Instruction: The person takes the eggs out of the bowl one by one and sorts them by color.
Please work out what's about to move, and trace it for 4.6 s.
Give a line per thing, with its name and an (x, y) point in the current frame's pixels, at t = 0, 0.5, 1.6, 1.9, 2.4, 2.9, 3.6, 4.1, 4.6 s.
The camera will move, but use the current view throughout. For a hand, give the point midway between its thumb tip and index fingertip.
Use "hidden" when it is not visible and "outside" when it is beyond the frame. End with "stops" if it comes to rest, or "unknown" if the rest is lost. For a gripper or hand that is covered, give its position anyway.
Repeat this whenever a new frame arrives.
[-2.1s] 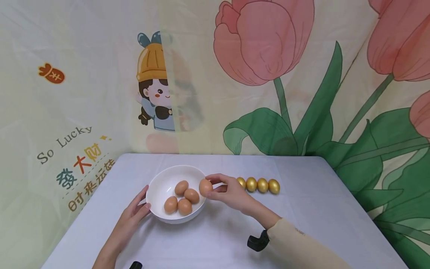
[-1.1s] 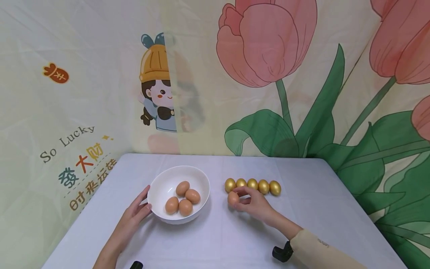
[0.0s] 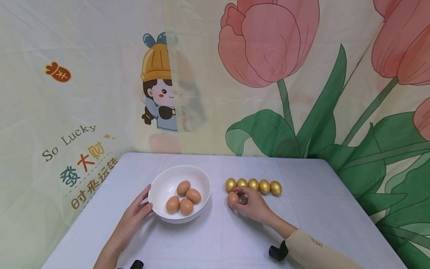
right hand: (230, 200) (231, 200) (236, 200) (238, 199) (234, 193) (204, 189) (178, 186) (175, 184) (176, 182)

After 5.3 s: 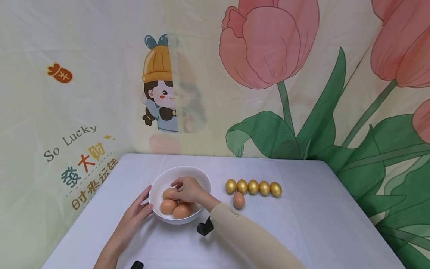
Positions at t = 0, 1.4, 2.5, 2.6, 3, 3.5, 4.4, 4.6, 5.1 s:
brown egg: (170, 194) (196, 186) (252, 199) (252, 201) (251, 203) (250, 202) (250, 204) (250, 204) (248, 201)
right hand: (168, 193) (194, 186) (251, 201) (252, 202) (251, 204) (251, 201) (250, 202) (249, 203) (246, 200)

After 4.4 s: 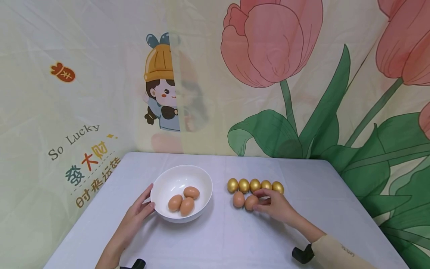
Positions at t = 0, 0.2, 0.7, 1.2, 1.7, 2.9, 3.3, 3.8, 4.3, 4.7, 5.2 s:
brown egg: (175, 203) (175, 203) (175, 203) (175, 203) (175, 203) (175, 203) (175, 203) (175, 203) (175, 203) (169, 197) (170, 191)
right hand: (252, 202) (250, 202) (248, 200) (248, 199) (247, 199) (239, 191) (207, 193) (179, 196) (171, 199) (167, 198) (166, 194)

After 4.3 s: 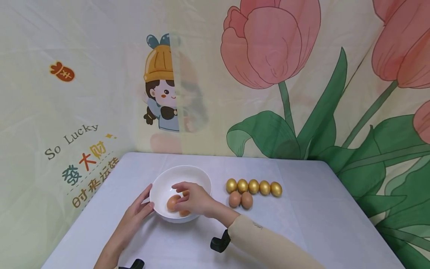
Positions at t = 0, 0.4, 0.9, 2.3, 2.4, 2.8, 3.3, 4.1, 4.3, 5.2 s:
brown egg: (173, 203) (168, 197) (168, 191) (168, 196) (168, 196) (166, 195) (166, 192) (198, 190) (210, 191) (252, 200)
right hand: (170, 199) (166, 198) (165, 194) (162, 195) (162, 195) (162, 194) (161, 191) (194, 190) (207, 192) (251, 200)

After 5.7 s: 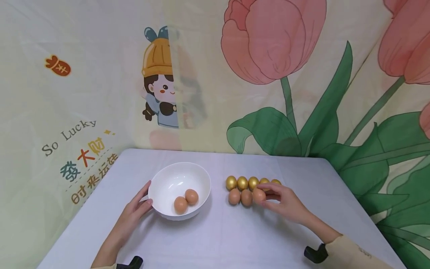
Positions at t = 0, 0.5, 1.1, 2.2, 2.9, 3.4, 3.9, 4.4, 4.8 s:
right hand: (258, 197) (258, 199) (257, 202) (259, 200) (246, 195) (217, 190) (191, 191) (178, 195) (171, 199)

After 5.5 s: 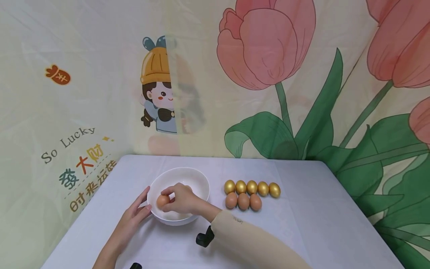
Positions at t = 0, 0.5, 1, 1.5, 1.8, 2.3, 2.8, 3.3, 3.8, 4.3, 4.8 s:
brown egg: (163, 203) (164, 204) (163, 203) (171, 198) (179, 198) (202, 190) (232, 188) (260, 194) (272, 200) (269, 204) (268, 203)
right hand: (159, 203) (158, 203) (157, 202) (165, 196) (173, 196) (198, 188) (229, 186) (258, 190) (270, 198) (267, 203) (265, 202)

